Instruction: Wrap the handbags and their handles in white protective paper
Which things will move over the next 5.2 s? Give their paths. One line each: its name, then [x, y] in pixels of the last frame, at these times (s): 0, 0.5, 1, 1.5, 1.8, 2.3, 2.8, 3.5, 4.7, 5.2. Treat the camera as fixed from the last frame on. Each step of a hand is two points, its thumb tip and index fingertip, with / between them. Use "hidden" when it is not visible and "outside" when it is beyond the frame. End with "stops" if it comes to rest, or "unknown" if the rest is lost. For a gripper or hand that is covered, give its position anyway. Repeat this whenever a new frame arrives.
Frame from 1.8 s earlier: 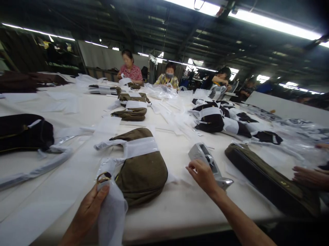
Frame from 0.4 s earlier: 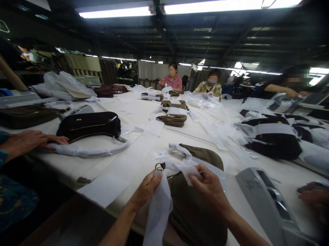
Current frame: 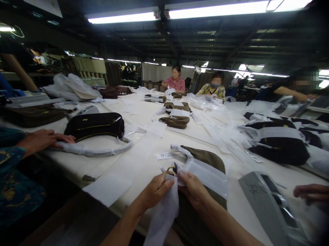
olive green handbag: [200, 191] [203, 192] [203, 191] [201, 193] [204, 197] [207, 206] [212, 203] [209, 204] [207, 202] [205, 205]
white protective paper strip: [164, 208] [168, 208] [166, 207] [166, 208] [166, 207] [167, 207] [172, 212] [171, 218] [169, 223] [167, 231]
left hand: [174, 180]/[179, 179] [176, 181]/[179, 182] [172, 181]/[168, 168] [172, 186]/[173, 178] [173, 188]/[174, 179] [176, 188]/[177, 183] [180, 193]/[179, 186] [176, 193]/[177, 183] [174, 193]/[174, 182] [177, 195]/[175, 179]
right hand: [177, 173]/[176, 174] [182, 168]/[181, 166] [181, 170]/[176, 168] [184, 174]/[177, 178] [183, 170]/[176, 163] [190, 169]/[183, 167] [175, 168]/[181, 170] [181, 182]/[180, 185] [184, 176]/[182, 179] [184, 194]/[174, 198]

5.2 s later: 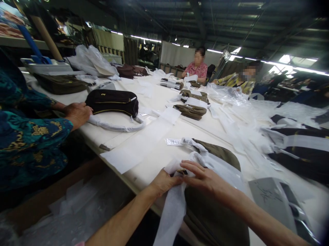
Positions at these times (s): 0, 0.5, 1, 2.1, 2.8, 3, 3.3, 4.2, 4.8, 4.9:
left hand: [186, 179]/[186, 165] [183, 181]/[185, 170] [183, 182]/[182, 166] [184, 177]/[182, 170] [184, 176]/[183, 162] [183, 176]/[182, 161] [182, 175]/[182, 166] [182, 179]/[185, 177] [181, 178]/[184, 174] [181, 178]/[183, 169]
right hand: [194, 179]/[183, 181] [195, 176]/[192, 171] [186, 174]/[183, 175] [176, 174]/[175, 178] [180, 168]/[179, 169] [178, 167]/[176, 167] [199, 173]/[189, 167] [183, 174]/[180, 175] [179, 172]/[174, 161] [178, 172]/[177, 169]

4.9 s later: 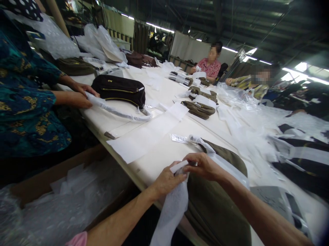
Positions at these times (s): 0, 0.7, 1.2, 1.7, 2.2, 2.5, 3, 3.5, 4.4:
olive green handbag: [218, 195] [224, 193] [227, 195] [227, 194] [227, 193] [226, 193] [227, 193] [228, 193] [225, 194]
white protective paper strip: [173, 206] [178, 202] [179, 203] [183, 205] [185, 204] [186, 203] [187, 204] [187, 204] [181, 202]
left hand: [187, 176]/[188, 166] [187, 173]/[185, 176] [189, 176]/[187, 181] [187, 177]/[186, 168] [184, 176]/[182, 162] [182, 176]/[183, 162] [184, 178]/[191, 168] [181, 178]/[190, 167] [189, 173]/[185, 168]
right hand: [185, 169]/[183, 166] [191, 164]/[192, 157] [194, 166]/[188, 165] [188, 164]/[185, 163] [187, 165]/[186, 167] [191, 167]/[189, 170] [188, 164]/[189, 170] [200, 162]/[193, 165] [190, 169]/[189, 157]

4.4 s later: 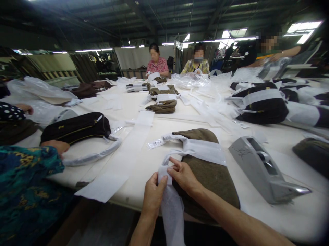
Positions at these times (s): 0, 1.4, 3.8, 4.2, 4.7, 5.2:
olive green handbag: [203, 174] [201, 171] [198, 174] [199, 173] [196, 172] [197, 172]
white protective paper strip: [172, 206] [170, 203] [169, 195] [167, 207] stops
left hand: [167, 176]/[166, 171] [175, 178]/[175, 173] [174, 177]/[172, 175] [171, 178]/[173, 176] stops
right hand: [168, 171]/[166, 159] [167, 153]/[171, 159] [302, 207]/[317, 218] [189, 181]/[193, 184] [169, 176]/[174, 179] [170, 177]/[174, 178]

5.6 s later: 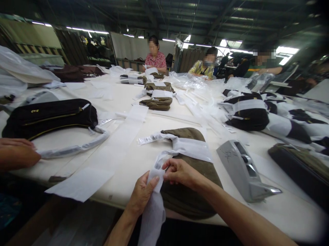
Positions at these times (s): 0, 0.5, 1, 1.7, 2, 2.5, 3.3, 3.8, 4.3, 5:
white protective paper strip: [153, 206] [153, 207] [152, 203] [152, 198] [153, 200] [153, 204] [152, 204] [148, 212] [146, 207] [152, 202]
left hand: [158, 177]/[161, 175] [159, 179]/[161, 174] [154, 177]/[157, 178] [153, 177]/[156, 181] [156, 176]/[160, 174] [156, 176]/[160, 168] [155, 176]/[156, 166] [154, 176]/[156, 166] [152, 176]/[154, 169] [156, 174]/[154, 170]
right hand: [164, 178]/[164, 171] [165, 176]/[167, 176] [158, 173]/[159, 175] [156, 172]/[156, 178] [156, 172]/[156, 177] [155, 163]/[158, 169] [156, 157]/[160, 165] [156, 176]/[153, 177] [161, 182]/[154, 177] [161, 174]/[165, 176]

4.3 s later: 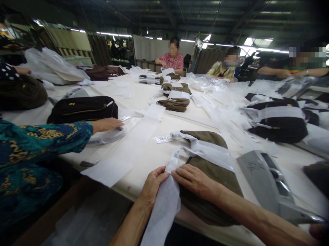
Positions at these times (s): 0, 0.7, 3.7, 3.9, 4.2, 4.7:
white protective paper strip: [164, 204] [170, 200] hidden [171, 194] [166, 202] [164, 204]
right hand: [180, 181]/[172, 176] [180, 174]/[183, 176] [318, 232]/outside [304, 227]/[310, 236] [201, 190]/[203, 190] [173, 179]/[180, 180]

